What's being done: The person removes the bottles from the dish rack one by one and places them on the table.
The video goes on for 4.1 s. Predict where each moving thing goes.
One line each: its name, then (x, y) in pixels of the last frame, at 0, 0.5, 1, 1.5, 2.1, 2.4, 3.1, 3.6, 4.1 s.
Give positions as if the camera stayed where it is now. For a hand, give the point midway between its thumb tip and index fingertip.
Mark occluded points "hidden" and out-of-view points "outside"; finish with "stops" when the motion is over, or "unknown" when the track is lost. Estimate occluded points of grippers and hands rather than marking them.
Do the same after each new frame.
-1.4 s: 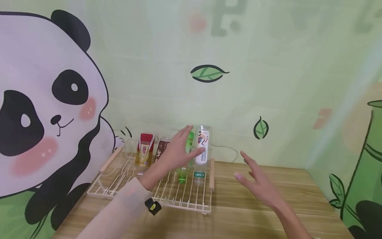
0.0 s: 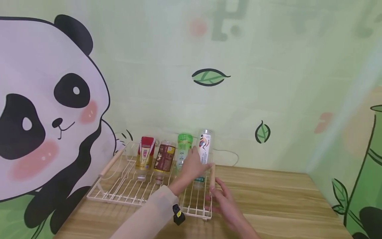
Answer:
clear water bottle with white label: (204, 155) (204, 156) (205, 156) (215, 155) (217, 165) (217, 173) (217, 175) (218, 177) (233, 167)
left hand: (201, 153) (201, 155) (202, 158) (205, 153) (208, 162) (210, 168) (212, 169) (213, 171) (204, 148)
right hand: (209, 177) (209, 177) (208, 177) (229, 166) (225, 162) (219, 168) (218, 170) (217, 172) (234, 164)

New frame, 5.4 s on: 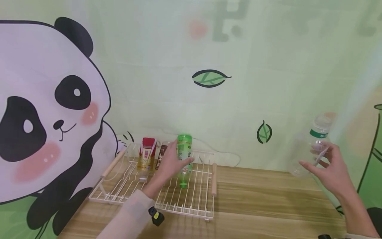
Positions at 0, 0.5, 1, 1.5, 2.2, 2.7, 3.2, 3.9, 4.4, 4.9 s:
clear water bottle with white label: (310, 150) (320, 163) (322, 176) (323, 182) stops
green tea bottle with green cap: (184, 159) (184, 159) (185, 159) (186, 159) (188, 159) (188, 159) (189, 156) (191, 155) (201, 157) (209, 164)
left hand: (184, 146) (185, 151) (184, 154) (184, 155) (186, 158) (187, 162) (188, 158) (190, 156) (195, 158) (199, 164)
right hand: (297, 149) (306, 160) (308, 171) (312, 178) (313, 180) (308, 185) (302, 198) (265, 176) (246, 166) (232, 156)

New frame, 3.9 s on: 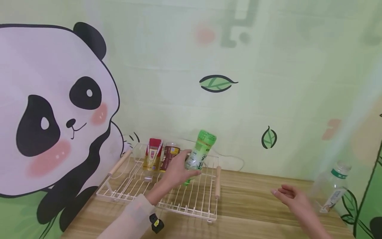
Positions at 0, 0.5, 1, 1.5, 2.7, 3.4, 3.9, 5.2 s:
green tea bottle with green cap: (198, 156) (207, 159) (214, 166) (217, 172) (222, 176) (224, 176) (226, 176) (253, 165)
left hand: (194, 158) (200, 160) (204, 167) (210, 169) (216, 172) (217, 172) (218, 172) (201, 152)
right hand: (269, 181) (250, 170) (236, 159) (220, 166) (222, 172) (223, 172) (225, 172) (251, 164)

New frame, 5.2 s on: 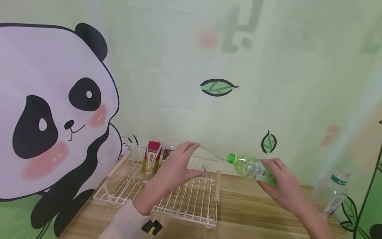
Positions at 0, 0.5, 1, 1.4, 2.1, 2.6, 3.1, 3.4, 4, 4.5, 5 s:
green tea bottle with green cap: (254, 169) (287, 161) (311, 170) (313, 178) (307, 188) (303, 193) stops
brown-labeled tea bottle: (168, 155) (168, 155) (168, 155) (168, 155) (173, 165) (172, 165) (173, 165) (173, 165) (173, 165) (173, 165) (177, 164)
left hand: (201, 156) (181, 145) (172, 148) (171, 151) (170, 158) (170, 159) (169, 159) (169, 161) (170, 163) (170, 162) (174, 161)
right hand: (251, 168) (280, 162) (296, 167) (299, 174) (295, 182) (293, 185) (293, 187) (293, 188) (291, 194) (289, 202) (270, 184)

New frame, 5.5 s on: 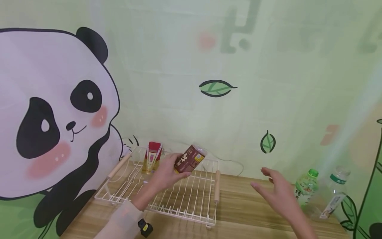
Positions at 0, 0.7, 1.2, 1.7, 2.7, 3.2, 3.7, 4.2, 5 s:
brown-labeled tea bottle: (187, 162) (210, 170) (216, 180) (215, 185) (215, 187) (216, 186) (218, 187) (219, 188) (244, 180)
left hand: (185, 160) (206, 167) (210, 176) (210, 179) (212, 179) (212, 179) (214, 180) (215, 181) (194, 159)
right hand: (249, 170) (228, 167) (219, 175) (214, 181) (213, 181) (213, 181) (215, 181) (216, 182) (240, 176)

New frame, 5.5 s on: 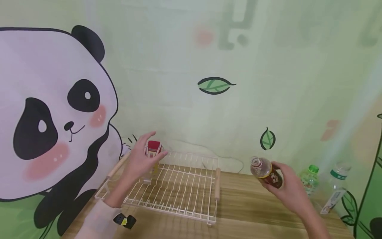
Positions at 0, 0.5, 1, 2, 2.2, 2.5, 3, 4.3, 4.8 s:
brown-labeled tea bottle: (266, 173) (275, 176) (275, 185) (276, 190) stops
red and gold labeled bottle: (152, 158) (152, 158) (152, 158) (151, 159) (152, 159) (152, 159) (152, 158) (205, 166) (210, 176)
left hand: (163, 140) (151, 146) (152, 152) (153, 159) (153, 160) (152, 160) (151, 160) (195, 165) (203, 172)
right hand: (259, 170) (266, 172) (267, 180) (270, 185) (270, 185) (270, 187) (272, 194) (225, 168) (212, 171)

